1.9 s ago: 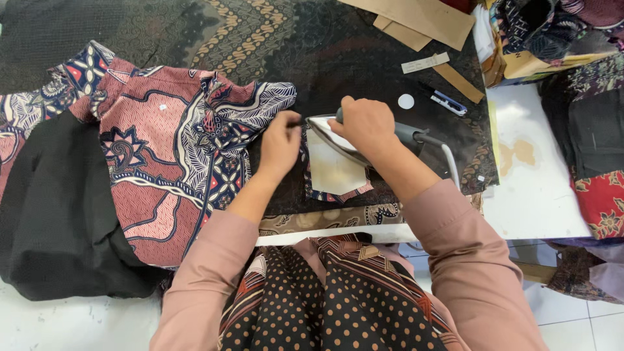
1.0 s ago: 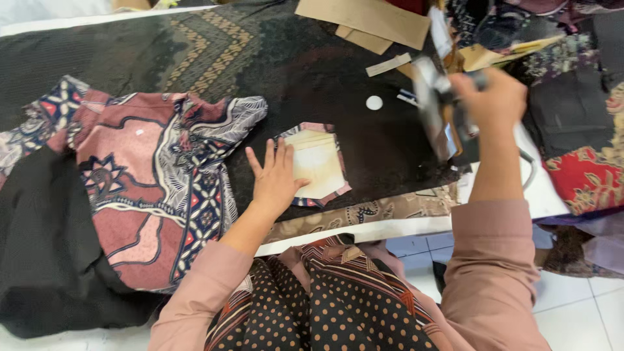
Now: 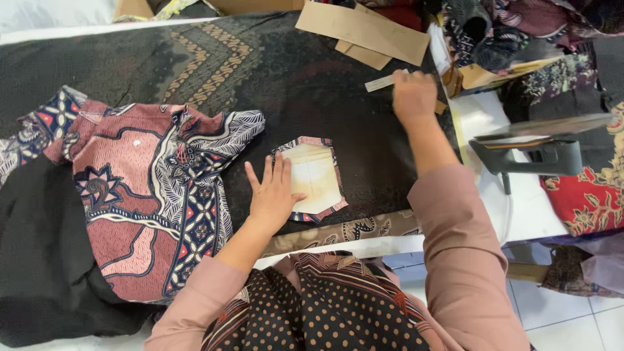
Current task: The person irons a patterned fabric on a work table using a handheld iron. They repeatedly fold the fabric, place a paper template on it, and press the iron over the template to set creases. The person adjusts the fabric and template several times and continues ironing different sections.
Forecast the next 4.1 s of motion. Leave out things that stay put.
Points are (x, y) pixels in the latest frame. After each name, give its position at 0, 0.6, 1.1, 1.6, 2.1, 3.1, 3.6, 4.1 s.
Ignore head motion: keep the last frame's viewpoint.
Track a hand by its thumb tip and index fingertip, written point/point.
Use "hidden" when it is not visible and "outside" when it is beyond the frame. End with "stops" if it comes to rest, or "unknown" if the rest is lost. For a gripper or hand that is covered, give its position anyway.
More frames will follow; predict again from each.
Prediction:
small batik fabric pocket piece: (309, 179) (316, 182) (306, 181) (314, 183) (313, 145) (317, 174) stops
cream paper pocket template: (312, 178) (318, 183) (305, 192) (305, 191) (306, 182) (310, 165) (305, 170) (305, 169)
left hand: (305, 195)/(285, 158) (305, 194)/(291, 162) (295, 190)/(294, 179) (298, 165)/(293, 155) (327, 205)/(321, 191) (329, 190)/(328, 167) (323, 195)/(333, 160) (329, 197)/(334, 169)
right hand: (392, 84)/(392, 80) (303, 139)/(302, 136) (311, 187)/(305, 174) (316, 190)/(309, 172) (334, 179)/(336, 158) (348, 179)/(352, 166) (349, 181)/(344, 171) (359, 189)/(351, 172)

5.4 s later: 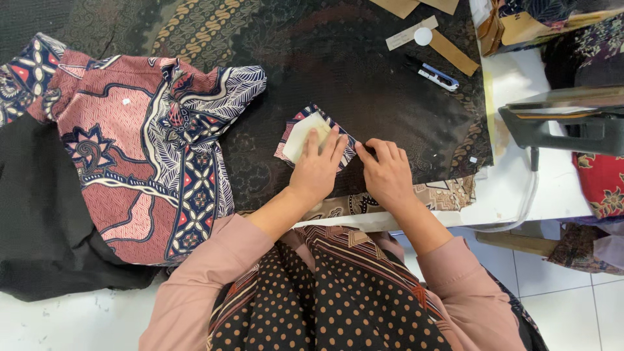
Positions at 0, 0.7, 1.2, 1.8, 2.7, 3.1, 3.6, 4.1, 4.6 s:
grey and silver clothes iron: (567, 121) (567, 121) (567, 121) (567, 121) (452, 132) (393, 152) (385, 144) (380, 145) (361, 133)
small batik fabric pocket piece: (316, 139) (328, 143) (329, 140) (316, 142) (317, 142) (317, 145) (311, 148) stops
cream paper pocket template: (307, 136) (320, 136) (321, 135) (304, 132) (303, 132) (311, 135) (308, 148) stops
left hand: (331, 165)/(343, 135) (329, 160)/(337, 139) (328, 160)/(337, 139) (326, 159)/(342, 134) (325, 158)/(341, 134) (318, 144)/(330, 117) (311, 111)/(314, 108) (302, 110)/(309, 106) (295, 123)/(285, 118)
right hand: (369, 163)/(357, 143) (343, 181)/(331, 164) (326, 190)/(323, 176) (360, 159)/(353, 138) (440, 133)/(474, 131) (365, 142)/(396, 134) (355, 136)/(385, 129) (351, 135)/(380, 128) (330, 122)/(356, 109)

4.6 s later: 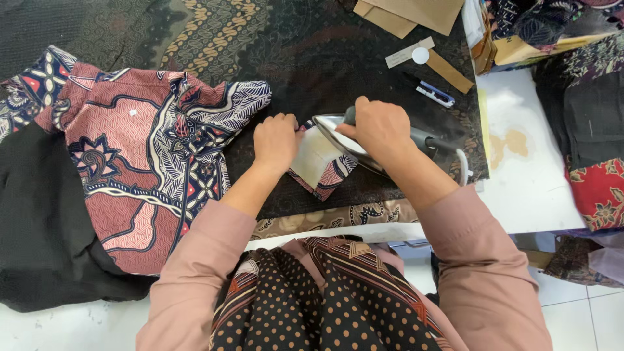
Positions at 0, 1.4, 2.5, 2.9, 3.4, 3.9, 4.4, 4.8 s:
grey and silver clothes iron: (369, 142) (371, 132) (357, 140) (358, 141) (356, 146) (340, 130) (338, 130) (338, 136)
small batik fabric pocket piece: (320, 161) (340, 168) (325, 166) (326, 165) (328, 173) (320, 174) (316, 165) (312, 154)
left hand: (303, 132)/(293, 127) (326, 150)/(322, 130) (295, 137)/(292, 136) (298, 140)/(298, 137) (303, 162)/(301, 142) (292, 156)/(294, 144) (291, 162)/(292, 145) (284, 171)/(287, 156)
right hand: (338, 131)/(364, 119) (341, 119)/(370, 109) (328, 139)/(353, 127) (329, 142)/(353, 129) (325, 139)/(349, 128) (310, 128)/(331, 111) (311, 132)/(332, 114) (310, 143)/(329, 124)

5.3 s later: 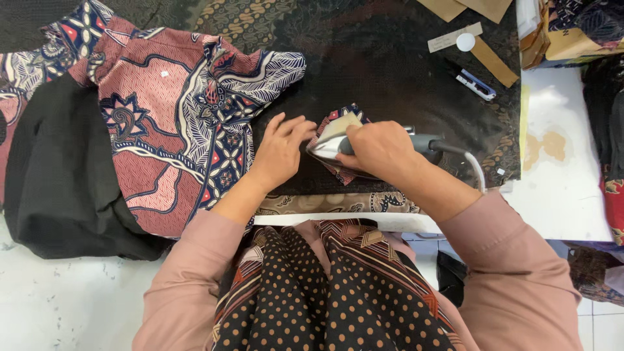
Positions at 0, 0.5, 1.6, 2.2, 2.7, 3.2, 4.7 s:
grey and silver clothes iron: (369, 152) (463, 72) (476, 77) (476, 77) (478, 79) (414, 174) (369, 156)
small batik fabric pocket piece: (343, 137) (343, 137) (327, 129) (336, 125) (339, 129) stops
cream paper pocket template: (340, 128) (340, 128) (323, 131) (326, 123) (329, 126) (327, 127) (330, 132)
left hand: (298, 144)/(311, 128) (302, 162)/(314, 144) (331, 178)/(323, 159) (344, 163)/(353, 158) (342, 161)/(355, 158) (342, 160)/(356, 157) (310, 158)/(307, 147)
right hand: (338, 160)/(360, 142) (484, 64)/(489, 63) (361, 160)/(354, 153) (363, 153)/(361, 150) (494, 88)/(535, 78) (387, 177)/(412, 171) (344, 170)/(362, 159)

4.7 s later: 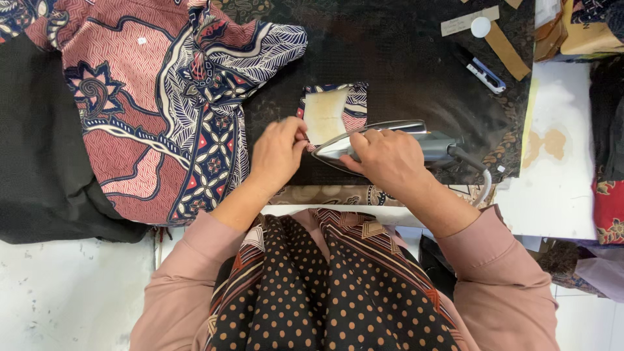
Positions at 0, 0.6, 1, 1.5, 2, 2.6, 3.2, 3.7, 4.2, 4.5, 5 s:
grey and silver clothes iron: (378, 148) (367, 145) (376, 145) (560, 119) (620, 146) stops
small batik fabric pocket piece: (334, 114) (336, 111) (335, 114) (335, 114) (358, 119) (347, 148) (357, 140) (350, 131) (324, 125) (328, 123) (322, 117)
cream paper pocket template: (325, 115) (325, 115) (325, 115) (325, 115) (350, 122) (344, 152) (338, 181) (348, 151) (367, 59) (411, 31) (411, 31)
left hand: (306, 144)/(304, 132) (302, 131)/(300, 125) (306, 135)/(289, 102) (308, 143)/(296, 110) (342, 114)/(343, 106) (356, 153)/(347, 147) (354, 136)/(348, 128) (362, 132)/(357, 122) (336, 177)/(341, 160) (319, 151)/(314, 125) (301, 146)/(292, 154)
right hand: (344, 158)/(363, 147) (333, 155)/(351, 143) (341, 154)/(360, 142) (583, 105)/(594, 112) outside (362, 189)/(369, 177) (357, 201)/(358, 198) (367, 151)/(366, 145) (413, 59)/(419, 41) (398, 114)/(413, 99) (370, 148)/(374, 143)

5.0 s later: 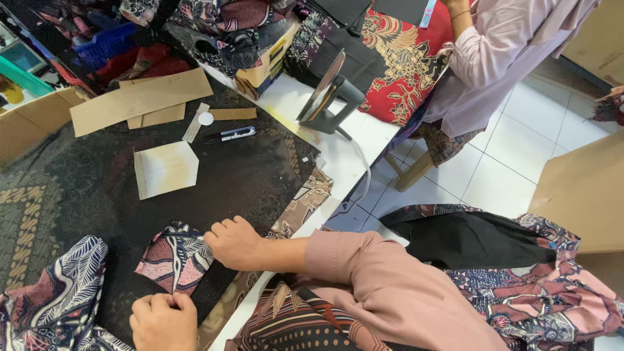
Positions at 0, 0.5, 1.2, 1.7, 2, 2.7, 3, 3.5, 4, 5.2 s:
small batik fabric pocket piece: (177, 257) (176, 259) (192, 259) (187, 252) (191, 250) (184, 263) (149, 344) outside outside outside
left hand: (174, 294)/(172, 307) (161, 296)/(143, 307) (176, 299)/(162, 301) (188, 312)/(169, 299) (181, 307)/(175, 297) (175, 331)/(153, 316) outside outside outside outside
right hand: (217, 249)/(215, 244) (209, 263)/(214, 254) (147, 265)/(131, 272) (178, 233)/(156, 237) (224, 264)/(207, 258) (213, 267)/(199, 271) (148, 333)/(133, 340) outside outside (57, 346)/(63, 342)

